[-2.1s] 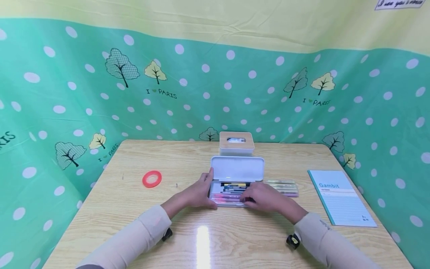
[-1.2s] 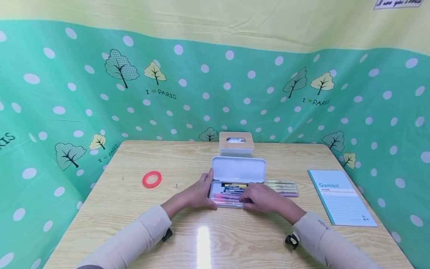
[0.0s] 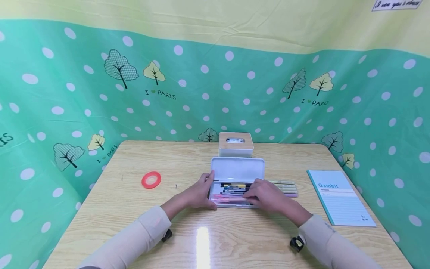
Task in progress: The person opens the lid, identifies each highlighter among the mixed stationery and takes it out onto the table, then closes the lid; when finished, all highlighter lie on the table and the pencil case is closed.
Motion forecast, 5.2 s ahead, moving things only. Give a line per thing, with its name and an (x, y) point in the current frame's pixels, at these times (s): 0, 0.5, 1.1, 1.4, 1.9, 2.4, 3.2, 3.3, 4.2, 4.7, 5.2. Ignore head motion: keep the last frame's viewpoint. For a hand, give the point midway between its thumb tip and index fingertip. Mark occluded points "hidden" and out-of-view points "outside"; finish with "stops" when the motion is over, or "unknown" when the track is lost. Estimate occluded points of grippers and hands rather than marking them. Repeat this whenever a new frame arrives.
coral pink highlighter: (233, 200) (252, 191) (281, 194) (283, 195) (283, 197) (284, 198) (287, 197) stops
right hand: (243, 202) (264, 194) (292, 196) (296, 199) (294, 200) (294, 199) (274, 192) (270, 191) (242, 200) (237, 203) (237, 203)

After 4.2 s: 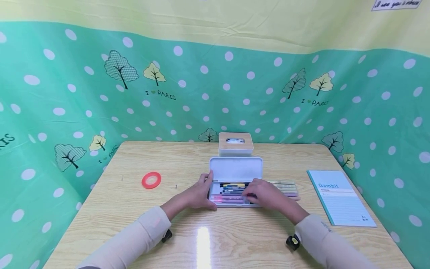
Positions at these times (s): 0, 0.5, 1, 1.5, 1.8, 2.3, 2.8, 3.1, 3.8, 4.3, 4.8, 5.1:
pink highlighter: (228, 201) (228, 201) (228, 201) (230, 199) (237, 196) (250, 193) (272, 192) (283, 197) (285, 201) (286, 200) (285, 200) (289, 201)
right hand: (242, 200) (237, 203) (237, 203) (240, 201) (247, 199) (263, 196) (285, 197) (293, 201) (297, 206) (299, 204) (299, 201) (294, 197)

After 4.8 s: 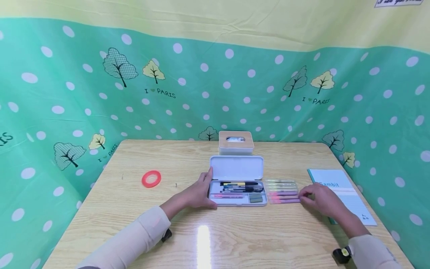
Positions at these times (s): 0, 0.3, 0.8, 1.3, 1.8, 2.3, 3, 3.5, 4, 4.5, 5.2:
pink highlighter: (228, 197) (228, 197) (228, 197) (228, 197) (228, 197) (228, 197) (228, 197) (229, 196) (244, 195) (261, 194) (284, 200)
right hand: (299, 200) (294, 196) (275, 192) (255, 194) (239, 198) (237, 200) (236, 201) (238, 199) (252, 198) (273, 199) (297, 205)

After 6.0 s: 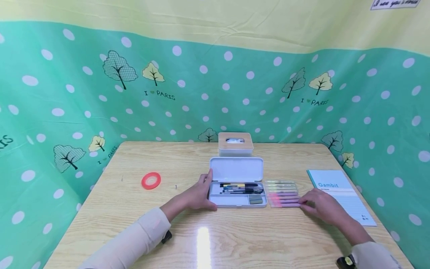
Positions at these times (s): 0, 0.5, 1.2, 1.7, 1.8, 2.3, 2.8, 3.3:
right hand: (299, 207) (299, 206) (286, 183) (269, 167) (266, 165) (259, 163) (261, 167) (263, 184)

